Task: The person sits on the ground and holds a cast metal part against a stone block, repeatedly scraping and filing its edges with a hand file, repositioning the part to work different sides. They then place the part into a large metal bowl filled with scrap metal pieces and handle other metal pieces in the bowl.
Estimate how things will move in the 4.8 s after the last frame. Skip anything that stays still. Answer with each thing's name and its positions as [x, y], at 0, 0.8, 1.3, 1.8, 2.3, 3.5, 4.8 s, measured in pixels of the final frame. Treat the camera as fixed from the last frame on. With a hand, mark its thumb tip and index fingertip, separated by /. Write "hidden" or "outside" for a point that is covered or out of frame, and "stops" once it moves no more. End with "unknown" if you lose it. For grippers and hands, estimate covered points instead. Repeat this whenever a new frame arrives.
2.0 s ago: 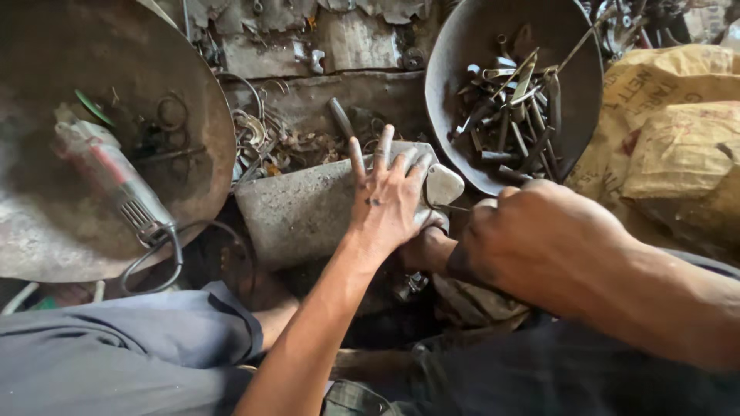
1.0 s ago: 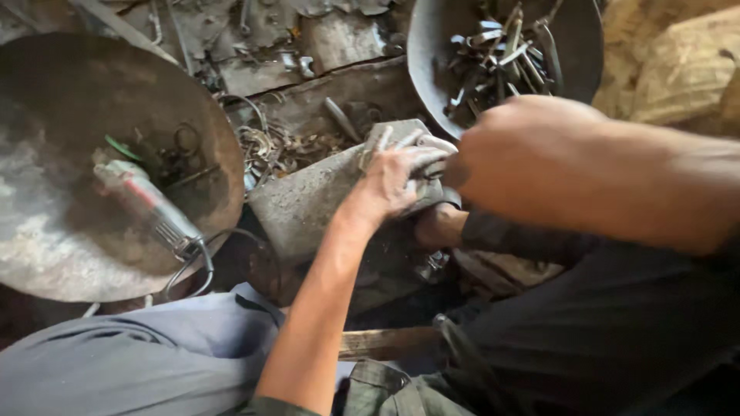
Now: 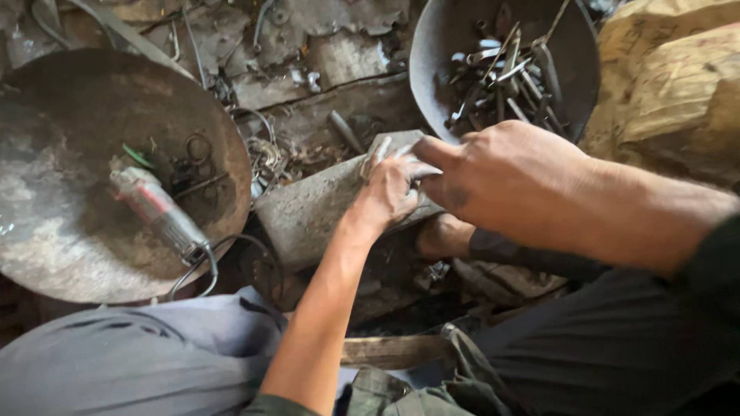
long black-handled screwdriver: hidden [455, 171] [461, 176] [529, 162] [576, 143] [616, 121] [551, 165]
left hand: [422, 191]/[444, 169] [416, 184]/[435, 147] [416, 177]/[437, 151] [436, 179]/[434, 142] [418, 177]/[376, 143] [406, 167]/[400, 121] [391, 159]/[377, 131]
right hand: [449, 232]/[442, 183] [449, 186]/[468, 160] [463, 196]/[472, 154] [541, 170]/[543, 138] [598, 159]/[604, 139] [648, 154]/[658, 116] [575, 180]/[578, 160]

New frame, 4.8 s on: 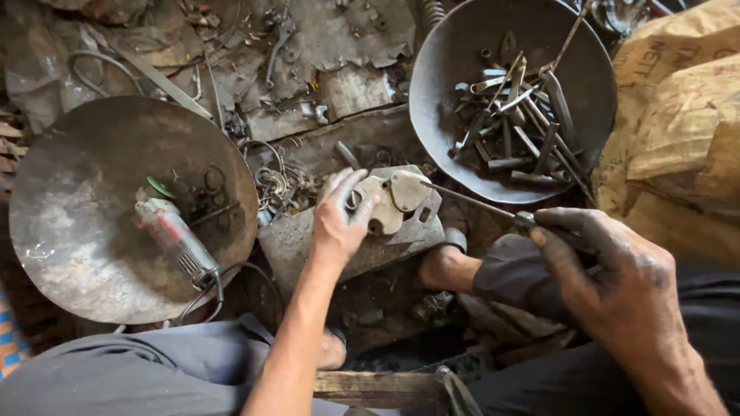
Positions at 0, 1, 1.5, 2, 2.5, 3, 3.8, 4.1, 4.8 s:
cast metal part with triangular cover: [387, 198] [389, 196] [386, 194] [388, 194] [388, 193] [386, 190] [378, 185] stops
long black-handled screwdriver: [518, 218] [517, 212] [518, 211] [524, 212] [519, 220] [493, 221] [457, 218] stops
left hand: [375, 197]/[362, 169] [399, 231]/[403, 201] [401, 226]/[406, 206] [402, 224]/[403, 203] [413, 225]/[393, 177] [416, 210]/[398, 175] [404, 202]/[388, 168] stops
right hand: [542, 236]/[546, 215] [545, 229]/[554, 208] [542, 227]/[548, 209] [551, 234]/[555, 213] [545, 237]/[552, 219] [519, 232]/[525, 213] [479, 235]/[481, 210] [476, 231]/[478, 208] [473, 229]/[479, 206]

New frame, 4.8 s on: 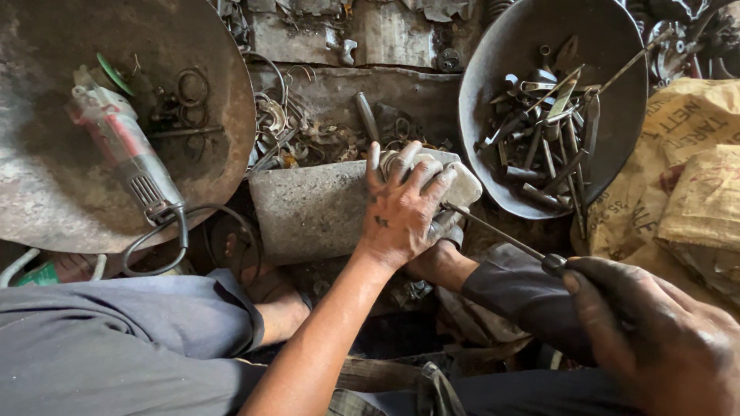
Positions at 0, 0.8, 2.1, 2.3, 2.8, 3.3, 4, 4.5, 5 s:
cast metal part with triangular cover: [434, 181] [432, 180] [423, 178] [424, 183] [411, 190] [416, 192] stops
long black-handled screwdriver: [547, 261] [540, 216] [504, 217] [519, 230] [484, 227] [488, 228] [490, 238] [498, 236] [502, 255]
left hand: [459, 212]/[452, 169] [457, 214]/[441, 155] [447, 215]/[433, 156] [445, 221]/[432, 162] [442, 231]/[458, 208] [422, 221]/[462, 201] [423, 220]/[465, 209] [421, 213]/[462, 199] [422, 209]/[462, 188]
right hand: [572, 286]/[582, 262] [554, 239]/[551, 218] [545, 275]/[525, 238] [537, 256]/[548, 249] [532, 263]/[536, 246] [540, 268]/[520, 232] [550, 283]/[503, 236] [531, 268]/[498, 217] [506, 278]/[514, 240]

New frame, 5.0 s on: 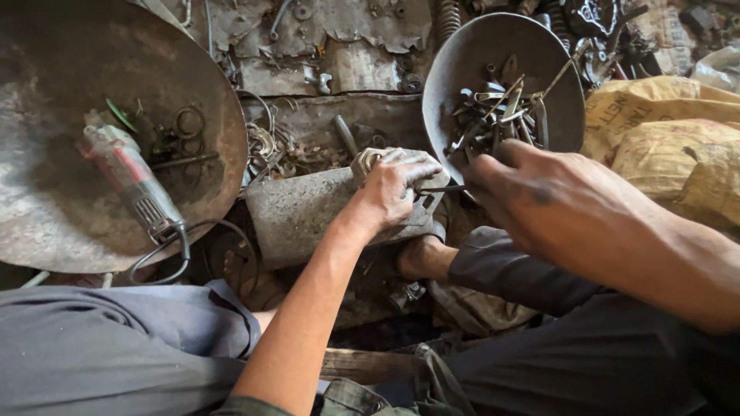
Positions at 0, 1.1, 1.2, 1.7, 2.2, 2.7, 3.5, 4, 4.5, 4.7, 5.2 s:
cast metal part with triangular cover: [401, 171] [409, 170] [408, 169] [407, 172] [412, 173] [415, 173] [407, 178] [404, 173] [407, 182] [403, 186] [398, 180]
long black-handled screwdriver: [468, 187] [476, 186] [469, 184] [477, 177] [496, 169] [490, 170] [481, 181] [486, 173] [509, 157] [469, 171] [516, 177]
left hand: [406, 189]/[437, 165] [409, 184]/[438, 161] [410, 184]/[439, 161] [408, 196]/[435, 179] [420, 195]/[443, 176] [422, 195]/[442, 180] [418, 195]/[433, 182] [410, 193]/[417, 169] [417, 192]/[421, 179] [413, 195]/[408, 173] [415, 193]/[418, 183]
right hand: [473, 203]/[476, 175] [485, 231]/[517, 193] [483, 210]/[482, 177] [481, 191]/[496, 166] [495, 182]/[507, 151] [502, 183]/[504, 155] [484, 174]/[519, 145] [505, 256]/[498, 189] [487, 182]/[516, 104] [456, 197]/[476, 142] [485, 183]/[529, 115]

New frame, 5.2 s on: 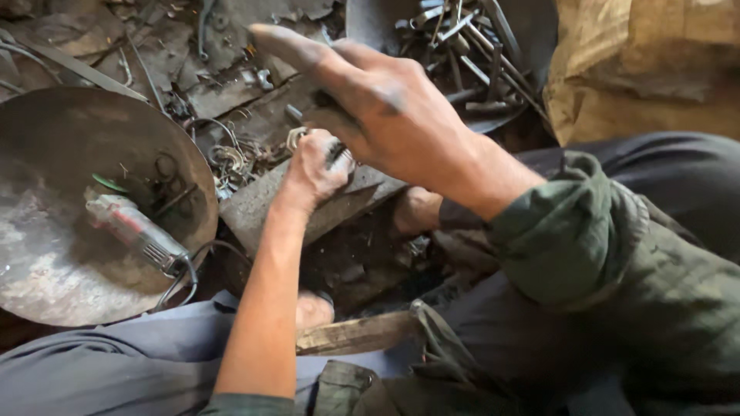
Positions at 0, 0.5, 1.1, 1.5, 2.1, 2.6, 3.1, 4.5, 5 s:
cast metal part with triangular cover: [327, 146] [330, 141] [329, 148] [331, 146] [333, 139] [331, 145] [329, 149] [334, 139] [350, 128]
long black-handled screwdriver: [324, 106] [329, 94] [338, 118] [360, 108] [356, 85] [349, 112] [319, 131] [389, 113] [449, 171]
left hand: [350, 152]/[350, 140] [351, 147]/[352, 135] [360, 150]/[360, 128] [358, 151]/[357, 137] [351, 145]/[350, 132] [354, 147]/[353, 131] [362, 136]/[356, 113] [252, 126]/[193, 89] [342, 147]/[330, 87]
right hand: [309, 124]/[271, 38] [315, 101]/[280, 50] [318, 142]/[291, 102] [320, 130]/[300, 87] [334, 104]/[318, 48] [331, 122]/[306, 87] [309, 151]/[272, 101] [370, 128]/[377, 112] [391, 143]/[391, 141]

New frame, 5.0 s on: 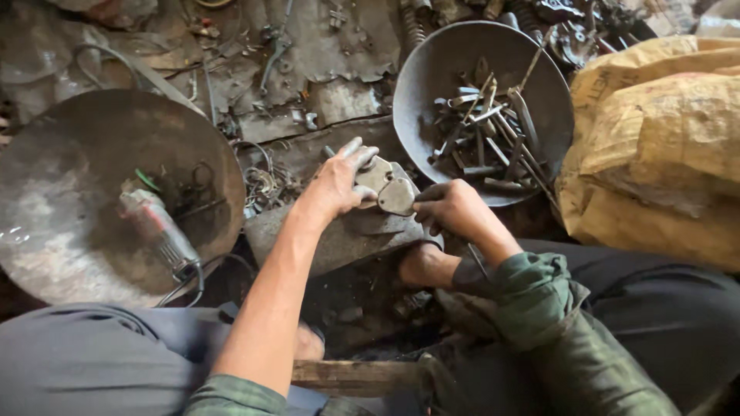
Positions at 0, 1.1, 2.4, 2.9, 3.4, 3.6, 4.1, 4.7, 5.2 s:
cast metal part with triangular cover: [384, 185] [383, 180] [376, 182] stops
long black-handled screwdriver: [467, 240] [508, 279] [473, 218] [462, 204] [463, 213] [455, 206] [464, 194] [454, 200] [460, 200]
left hand: [372, 199]/[374, 147] [384, 161]/[378, 146] stops
right hand: [418, 205]/[418, 203] [522, 305]/[513, 263] [481, 231]/[482, 209] [486, 222]/[471, 202] [519, 243]/[475, 217] [510, 241]/[459, 219] [467, 196]/[479, 197] [490, 234]/[462, 205] [509, 243]/[461, 216]

